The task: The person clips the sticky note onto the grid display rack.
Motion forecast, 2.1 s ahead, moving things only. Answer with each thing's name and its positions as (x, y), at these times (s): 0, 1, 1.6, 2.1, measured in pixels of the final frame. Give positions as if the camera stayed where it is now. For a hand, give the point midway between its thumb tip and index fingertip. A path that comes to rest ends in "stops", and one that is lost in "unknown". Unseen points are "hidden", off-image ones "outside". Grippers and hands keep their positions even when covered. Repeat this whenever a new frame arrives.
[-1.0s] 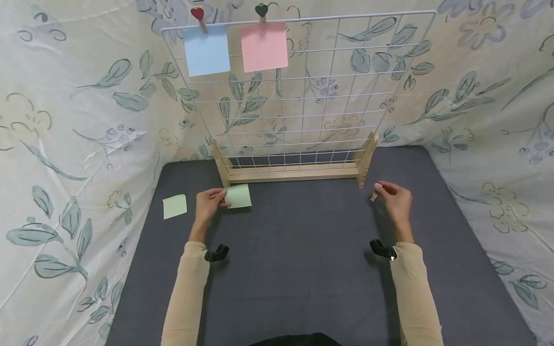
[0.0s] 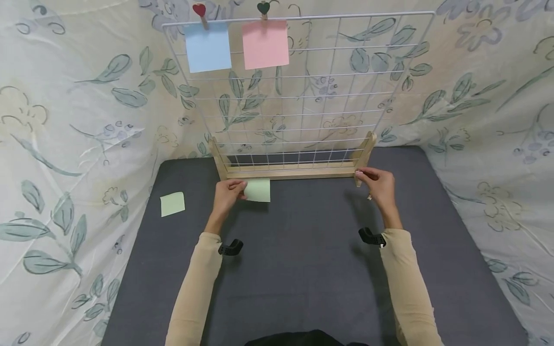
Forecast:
light green sticky note: (257, 190) (272, 169) (281, 157) (294, 144)
lavender heart clothespin: (358, 175) (342, 154) (339, 141) (338, 121)
left hand: (248, 182) (263, 161) (271, 147) (283, 132)
right hand: (360, 170) (342, 149) (338, 135) (338, 114)

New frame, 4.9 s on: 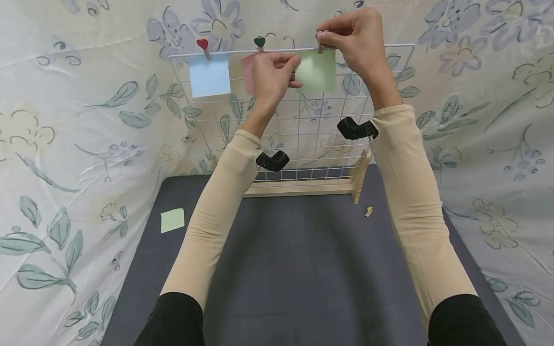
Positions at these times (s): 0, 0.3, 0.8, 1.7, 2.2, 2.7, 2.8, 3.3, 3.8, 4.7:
left hand: (303, 55) (304, 54) (302, 55) (301, 92) (298, 116) (276, 141) (271, 144) (237, 177) (212, 205) (165, 220)
right hand: (322, 29) (318, 32) (326, 31) (335, 94) (336, 116) (342, 141) (345, 146) (355, 176) (366, 196) (377, 208)

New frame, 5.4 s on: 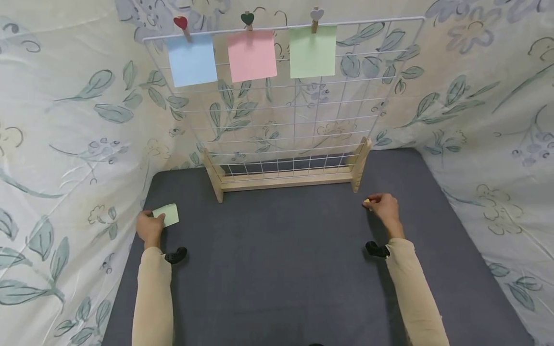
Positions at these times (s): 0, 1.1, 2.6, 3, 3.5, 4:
light green sticky note: (166, 215) (175, 222) (223, 202) (240, 200) (257, 200) (273, 189)
yellow heart clothespin: (367, 204) (368, 204) (367, 204) (370, 199) (374, 185) (371, 173)
left hand: (155, 215) (165, 223) (213, 199) (230, 194) (247, 191) (262, 180)
right hand: (371, 202) (370, 203) (369, 202) (371, 196) (375, 181) (371, 167)

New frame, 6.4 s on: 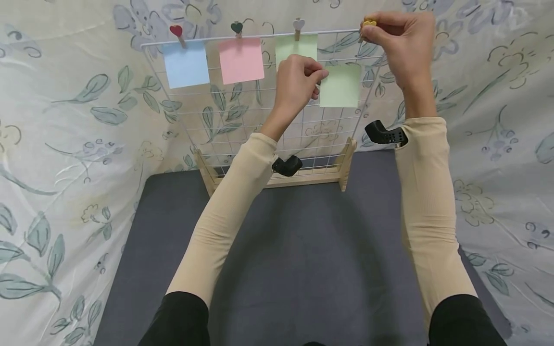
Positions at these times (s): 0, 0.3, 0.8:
light green sticky note: (340, 86) (342, 76) (349, 65)
yellow heart clothespin: (366, 28) (362, 18) (359, 15)
left hand: (330, 71) (331, 57) (336, 46)
right hand: (369, 20) (366, 9) (360, 5)

